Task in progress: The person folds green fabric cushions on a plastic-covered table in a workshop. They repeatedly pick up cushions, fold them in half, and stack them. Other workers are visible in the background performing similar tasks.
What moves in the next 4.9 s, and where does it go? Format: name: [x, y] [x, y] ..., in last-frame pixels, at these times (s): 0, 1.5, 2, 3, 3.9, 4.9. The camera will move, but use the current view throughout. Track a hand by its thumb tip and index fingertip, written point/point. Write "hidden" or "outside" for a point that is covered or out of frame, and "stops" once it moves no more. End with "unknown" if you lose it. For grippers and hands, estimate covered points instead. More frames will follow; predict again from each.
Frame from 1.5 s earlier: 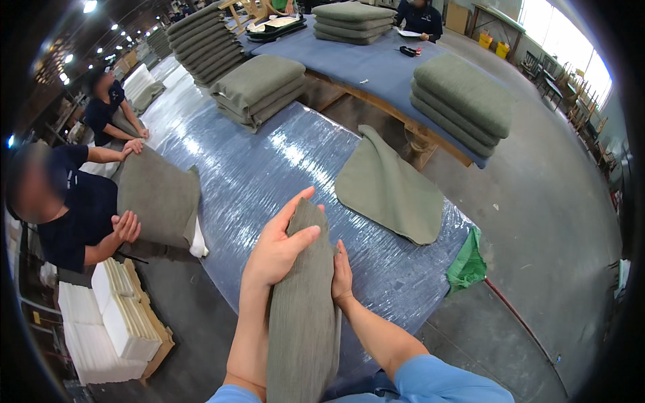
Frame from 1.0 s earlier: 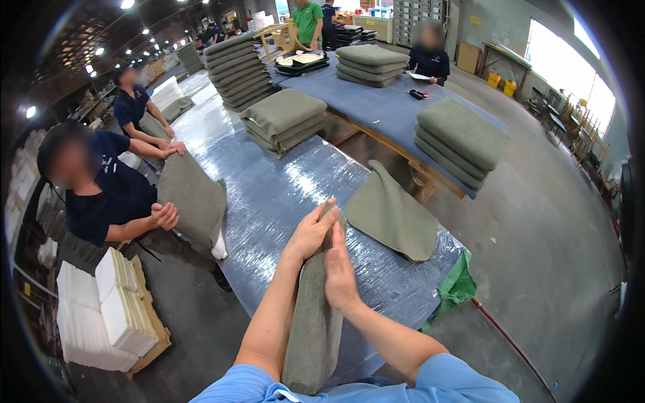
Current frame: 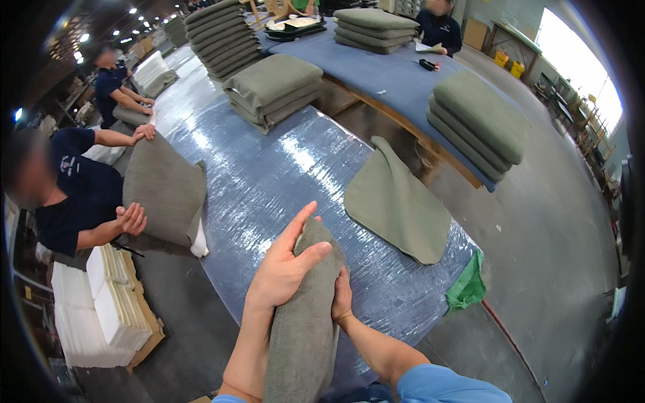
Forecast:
green fabric-covered cushion: [306, 317] [320, 322] [310, 339] [326, 320] [317, 326] [295, 304]
left hand: [328, 244]/[315, 207] [317, 327]/[306, 276] [329, 204]/[345, 191] [363, 259]/[365, 198] [331, 260]/[334, 200] [306, 237]/[301, 188]
right hand: [336, 275]/[338, 258] [340, 298]/[347, 272] [348, 241]/[353, 199] [348, 268]/[355, 247] [346, 283]/[339, 267] [347, 274]/[358, 261]

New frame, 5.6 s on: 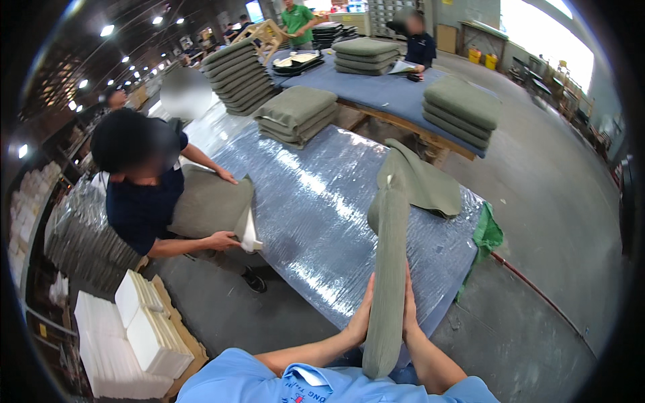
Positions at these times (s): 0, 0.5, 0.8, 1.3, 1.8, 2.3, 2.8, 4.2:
green fabric-covered cushion: [389, 272] [390, 281] [383, 279] [369, 279] [377, 285] [364, 282] [357, 283] [368, 283]
left hand: [372, 290]/[376, 277] [390, 293]/[377, 255] [380, 301]/[369, 257] [363, 308]/[352, 267] [376, 248]/[374, 209] [370, 204]/[375, 185] [358, 209]/[361, 190] [372, 197]/[378, 186]
right hand: [410, 282]/[403, 261] [407, 299]/[407, 265] [399, 294]/[398, 264] [389, 279]/[395, 267] [383, 270]/[389, 245] [372, 249]/[385, 228] [383, 257]/[392, 245] [374, 226]/[382, 209]

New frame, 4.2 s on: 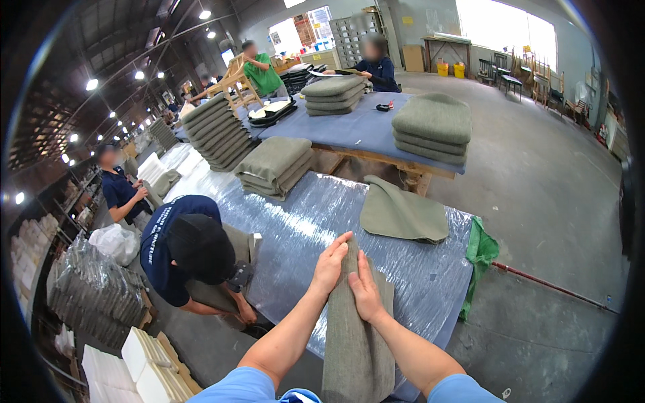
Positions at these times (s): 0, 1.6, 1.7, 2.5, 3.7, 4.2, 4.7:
green fabric-covered cushion: [355, 327] [351, 325] [350, 324] [352, 321] [397, 306] [379, 317] [385, 323]
left hand: [346, 245]/[351, 232] [338, 255]/[341, 239] [338, 255]/[341, 239] [334, 271]/[311, 251] [341, 357]/[343, 344] [362, 332]/[366, 309] [391, 295]/[373, 261]
right hand: [351, 273]/[360, 253] [370, 331]/[379, 311] [372, 329]/[380, 309] [389, 312]/[396, 303] [433, 338]/[454, 297] [395, 336]/[398, 313] [409, 329]/[403, 308]

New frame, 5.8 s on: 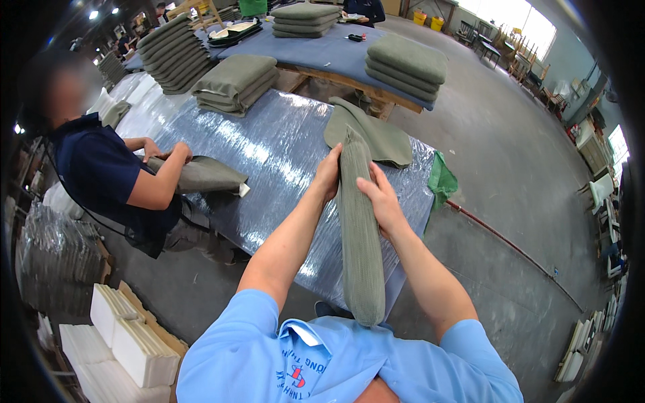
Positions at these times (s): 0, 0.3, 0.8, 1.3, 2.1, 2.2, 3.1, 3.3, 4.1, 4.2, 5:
green fabric-covered cushion: [360, 227] [355, 226] [358, 221] [351, 218] [352, 219] [352, 216] [349, 221] [346, 215] [350, 220] [351, 223] [354, 211]
left hand: [340, 143]/[356, 148] [330, 142]/[345, 149] [338, 138]/[346, 133] [332, 155]/[337, 147] [332, 140]/[339, 141] [332, 136]/[340, 140] [343, 115]/[346, 110] [322, 123]/[327, 119] [348, 137]/[337, 122] [351, 138]/[341, 122] [330, 151]/[327, 142]
right hand: [362, 180]/[370, 165] [349, 146]/[353, 138] [350, 142]/[354, 127] [346, 129]/[344, 139] [357, 118]/[353, 126] [364, 115]/[357, 119] [362, 120]/[356, 111] [360, 127]/[363, 116] [378, 127]/[355, 123] [372, 132]/[356, 124] [387, 154]/[371, 143]

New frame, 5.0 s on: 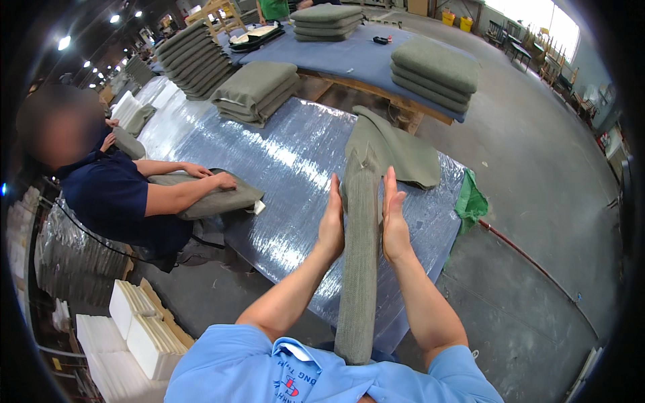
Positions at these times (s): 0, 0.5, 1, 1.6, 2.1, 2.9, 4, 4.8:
green fabric-covered cushion: [360, 252] [360, 259] [356, 270] [363, 264] [361, 260] [355, 240] [358, 248] [361, 255]
left hand: [335, 185]/[336, 169] [353, 202]/[344, 179] [374, 215]/[356, 175] [361, 303]/[345, 251] [365, 308]/[342, 251] [391, 347]/[385, 337] [347, 169]/[353, 156] [345, 185]/[350, 177]
right hand: [399, 192]/[387, 172] [392, 203]/[378, 176] [389, 202]/[375, 187] [374, 278]/[385, 241] [357, 221]/[383, 184] [340, 143]/[362, 153] [369, 155]/[367, 154] [382, 196]/[374, 179]

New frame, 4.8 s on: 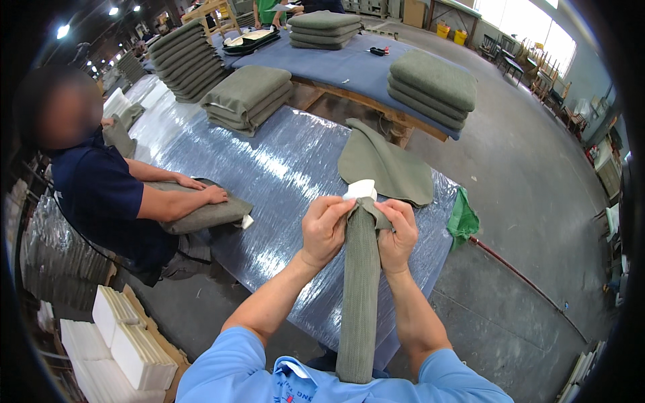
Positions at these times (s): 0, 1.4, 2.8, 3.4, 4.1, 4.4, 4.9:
green fabric-covered cushion: [361, 282] [362, 280] [361, 270] [351, 270] [373, 274] [375, 272] [384, 265]
left hand: [346, 209]/[352, 201] [348, 223]/[353, 205] [363, 175]/[361, 181] [343, 177]/[356, 187] [364, 176]/[376, 194] [358, 173]/[368, 190] [373, 171]/[381, 185]
right hand: [383, 221]/[378, 204] [374, 214]/[377, 209] [388, 173]/[380, 179] [378, 166]/[371, 173] [378, 154]/[382, 174] [367, 149]/[373, 169] [391, 151]/[388, 170]

